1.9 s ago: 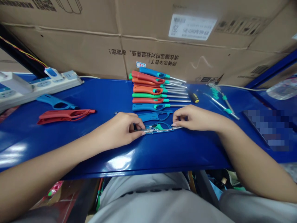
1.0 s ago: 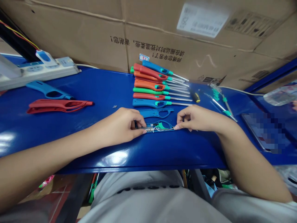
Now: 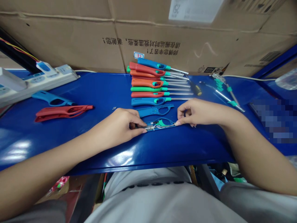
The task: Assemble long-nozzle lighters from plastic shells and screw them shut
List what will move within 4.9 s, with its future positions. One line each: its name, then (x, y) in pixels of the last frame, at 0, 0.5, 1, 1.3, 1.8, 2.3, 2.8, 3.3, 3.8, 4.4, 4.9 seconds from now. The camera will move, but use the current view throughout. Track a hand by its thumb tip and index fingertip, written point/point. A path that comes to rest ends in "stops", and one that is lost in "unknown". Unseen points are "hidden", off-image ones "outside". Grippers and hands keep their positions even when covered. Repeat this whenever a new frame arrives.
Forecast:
blue lighter body with mechanism and long metal nozzle: (159, 126) (159, 126) (158, 125) (159, 125) (156, 127) (154, 127) (154, 126) (153, 126) (156, 125) stops
right hand: (175, 126)/(182, 124) (175, 126)/(183, 124) (175, 127)/(184, 124) (175, 126)/(184, 124) (169, 133)/(156, 125) (170, 140)/(153, 127) (167, 141)/(153, 126) (167, 148)/(152, 125) (168, 127)/(156, 117) (176, 123)/(179, 122) (182, 119)/(184, 128)

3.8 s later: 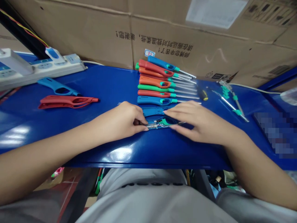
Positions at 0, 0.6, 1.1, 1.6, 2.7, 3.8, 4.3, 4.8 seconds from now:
left hand: (146, 128)/(149, 127) (147, 127)/(148, 127) (148, 126)/(148, 128) (148, 126)/(149, 128) (152, 125)/(155, 118) (151, 125)/(155, 120) stops
right hand: (173, 128)/(163, 117) (181, 125)/(183, 124) (187, 122)/(188, 131) (188, 124)/(188, 131) (182, 124)/(185, 128) (188, 127)/(184, 134) (184, 124)/(185, 132) (179, 131)/(186, 132)

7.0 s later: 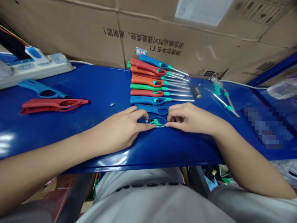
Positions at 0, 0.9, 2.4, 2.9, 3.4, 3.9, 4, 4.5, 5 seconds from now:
blue plastic half shell: (153, 110) (153, 110) (153, 110) (154, 110) (158, 102) (155, 107) (156, 108) (153, 114) (152, 119)
left hand: (140, 127)/(157, 127) (140, 129)/(158, 128) (140, 127)/(156, 125) (147, 126)/(155, 121) (143, 112)/(152, 102) (144, 115)/(151, 104) (145, 116)/(151, 105) (147, 122)/(151, 111) (142, 125)/(150, 117)
right hand: (167, 126)/(171, 126) (163, 126)/(165, 129) (166, 125)/(164, 128) (174, 115)/(168, 114) (173, 102)/(176, 104) (167, 110)/(164, 103) (166, 118)/(162, 104) (164, 121)/(159, 110) (161, 126)/(157, 115)

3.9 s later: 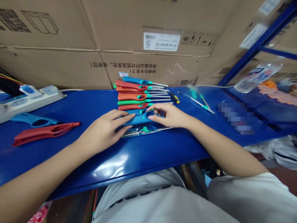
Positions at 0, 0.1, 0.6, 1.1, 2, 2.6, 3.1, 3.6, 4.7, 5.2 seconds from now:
blue lighter body with mechanism and long metal nozzle: (143, 131) (143, 131) (143, 131) (140, 134) (141, 134) (140, 130) (140, 126) (140, 120) (141, 127) (140, 127)
blue plastic half shell: (140, 118) (141, 119) (139, 124) (139, 129) (139, 131) (139, 128) (139, 125) (139, 118) (138, 126) (137, 126)
left hand: (130, 126)/(136, 116) (131, 127)/(136, 117) (133, 132)/(136, 122) (130, 136)/(137, 128) (132, 137)/(136, 130) (133, 135)/(136, 126) (133, 130)/(134, 125) (130, 124)/(130, 120) (135, 135)/(137, 123) (136, 134)/(138, 125)
right hand: (149, 119)/(147, 114) (149, 126)/(146, 115) (148, 129)/(143, 120) (147, 134)/(143, 125) (147, 135)/(144, 126) (147, 132)/(144, 126) (147, 129)/(147, 125) (151, 120)/(153, 119) (150, 121)/(150, 124) (146, 127)/(141, 125)

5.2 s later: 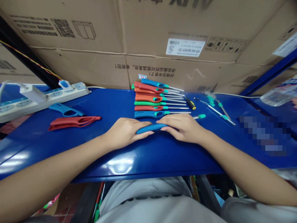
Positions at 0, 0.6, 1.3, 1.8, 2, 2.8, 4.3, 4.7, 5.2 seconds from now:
blue lighter body with mechanism and long metal nozzle: (155, 128) (156, 125) (154, 129) (152, 125) (151, 120) (153, 125) (152, 130) (154, 130) (159, 129)
blue plastic half shell: (152, 126) (153, 123) (152, 127) (150, 124) (148, 119) (150, 124) (150, 129) (152, 129) (155, 128)
small green nozzle collar: (202, 116) (202, 116) (202, 116) (183, 115) (178, 114) (168, 122) (166, 126) (169, 127) (176, 126)
left hand: (152, 134)/(153, 126) (150, 130)/(150, 123) (150, 132)/(149, 128) (146, 128)/(146, 125) (143, 123)/(142, 122) (147, 128)/(147, 125) (146, 133)/(150, 127) (149, 133)/(155, 125) (151, 133)/(153, 123)
right hand: (163, 129)/(157, 126) (167, 124)/(164, 123) (161, 129)/(163, 128) (161, 127)/(160, 120) (173, 118)/(171, 110) (165, 125)/(164, 123) (164, 127)/(163, 128) (166, 130)/(168, 129) (172, 130)/(180, 126)

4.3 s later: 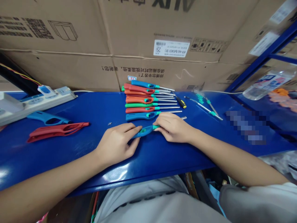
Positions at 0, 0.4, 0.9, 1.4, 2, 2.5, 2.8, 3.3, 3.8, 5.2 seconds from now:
blue lighter body with mechanism and long metal nozzle: (144, 132) (147, 132) (151, 131) (151, 131) (151, 130) (151, 131) (149, 133) (145, 135) (145, 135) (158, 132)
blue plastic half shell: (142, 131) (145, 131) (147, 130) (147, 130) (147, 130) (148, 131) (147, 133) (143, 135) (144, 134) (154, 132)
black and yellow screwdriver: (182, 103) (182, 103) (182, 103) (182, 103) (184, 101) (172, 93) (124, 109) (122, 115) (123, 116) (164, 104)
small green nozzle collar: (156, 128) (160, 128) (166, 127) (167, 128) (168, 128) (162, 129) hidden hidden hidden hidden
tiny metal screw: (110, 123) (110, 123) (110, 123) (110, 123) (110, 123) (110, 123) (110, 123) (110, 123) (108, 125) (142, 122)
left hand: (138, 136)/(142, 129) (142, 136)/(148, 127) (143, 135)/(146, 124) (141, 134)/(146, 124) (141, 136)/(146, 126) (136, 136)/(145, 130) (139, 138)/(145, 132) (139, 139)/(143, 135) (139, 139)/(143, 134) (142, 127)/(142, 126)
right hand: (156, 128)/(155, 129) (158, 131)/(160, 130) (164, 130)/(172, 125) (184, 102)/(185, 98) (181, 103)/(182, 101) (184, 89)/(178, 92) (129, 108)/(135, 105) (125, 114)/(126, 114) (124, 114)/(125, 114) (170, 90)/(167, 101)

